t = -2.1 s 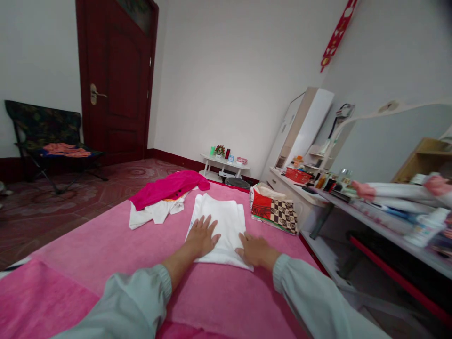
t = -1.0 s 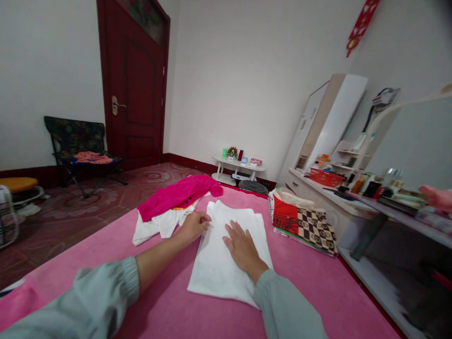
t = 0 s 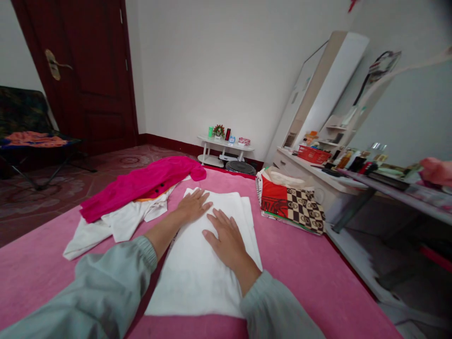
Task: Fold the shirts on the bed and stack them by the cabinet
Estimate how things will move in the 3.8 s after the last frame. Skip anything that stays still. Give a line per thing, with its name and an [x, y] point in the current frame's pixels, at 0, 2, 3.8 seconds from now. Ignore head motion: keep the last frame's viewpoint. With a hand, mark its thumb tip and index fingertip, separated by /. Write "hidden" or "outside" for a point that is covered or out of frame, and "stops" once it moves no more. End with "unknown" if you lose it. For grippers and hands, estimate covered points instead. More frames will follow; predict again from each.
white T-shirt with blue logo: [209, 247] [221, 243] [224, 268]
left hand: [211, 204]/[209, 194] [195, 276]/[202, 268] [195, 260]/[195, 228]
right hand: [205, 232]/[207, 216] [205, 206]/[206, 207] [253, 268]/[250, 237]

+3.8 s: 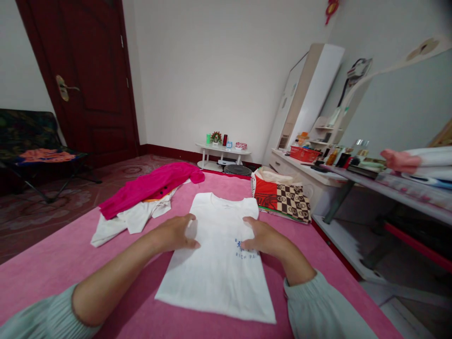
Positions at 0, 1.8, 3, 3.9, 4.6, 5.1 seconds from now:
white T-shirt with blue logo: [220, 250] [274, 186] hidden [274, 190] [281, 197] [281, 197]
left hand: [195, 243]/[195, 220] [211, 211]/[213, 207] unknown
right hand: [244, 248]/[241, 225] [278, 184]/[277, 185] unknown

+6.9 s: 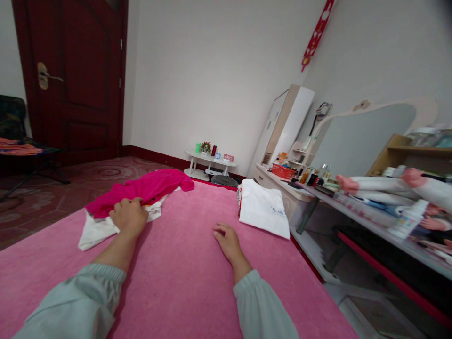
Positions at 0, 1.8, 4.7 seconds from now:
magenta shirt: [140, 190] [208, 222] [197, 241]
left hand: [143, 205]/[139, 201] [193, 211]/[189, 210] [170, 231]/[167, 220]
right hand: [216, 233]/[213, 228] [240, 214]/[243, 210] [237, 230]/[239, 228]

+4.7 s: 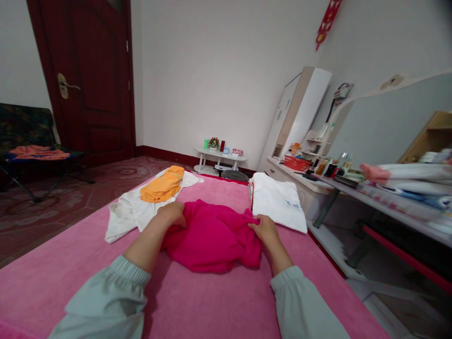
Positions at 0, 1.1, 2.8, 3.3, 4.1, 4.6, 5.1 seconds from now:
magenta shirt: [212, 235] [216, 203] [216, 206] [217, 215] [216, 247] stops
left hand: [185, 226]/[182, 215] [196, 193]/[193, 194] unknown
right hand: [251, 224]/[252, 222] [241, 218]/[243, 206] [252, 223]/[259, 210] [273, 227]/[272, 212] [257, 245]/[254, 243] [228, 199]/[230, 193] [224, 196]/[226, 191]

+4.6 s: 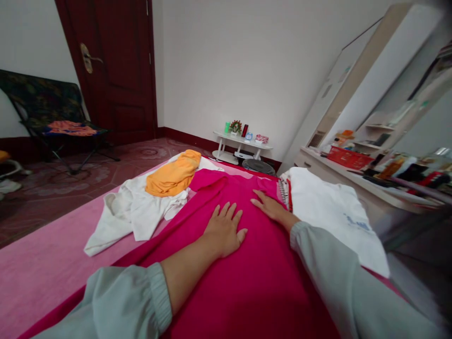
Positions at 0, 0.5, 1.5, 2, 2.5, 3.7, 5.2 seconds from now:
magenta shirt: [240, 259] [240, 259] [221, 255] [224, 266] [214, 257] [234, 243] [228, 249]
left hand: [248, 230]/[242, 213] [248, 229]/[242, 212] [219, 180]/[219, 175] [235, 230]/[248, 211] [214, 159]/[215, 158] [239, 201]/[232, 191] unknown
right hand: [255, 200]/[258, 192] [249, 195]/[253, 189] [249, 203]/[247, 199] [256, 202]/[253, 199] [254, 203]/[251, 200] [256, 181]/[263, 175] [246, 200]/[249, 194]

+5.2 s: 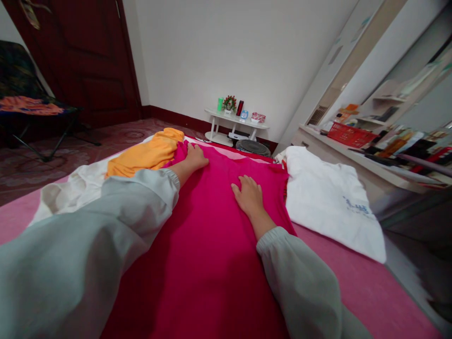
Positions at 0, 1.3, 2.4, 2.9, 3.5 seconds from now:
magenta shirt: [212, 240] [206, 233] [204, 301] [204, 301] [181, 314]

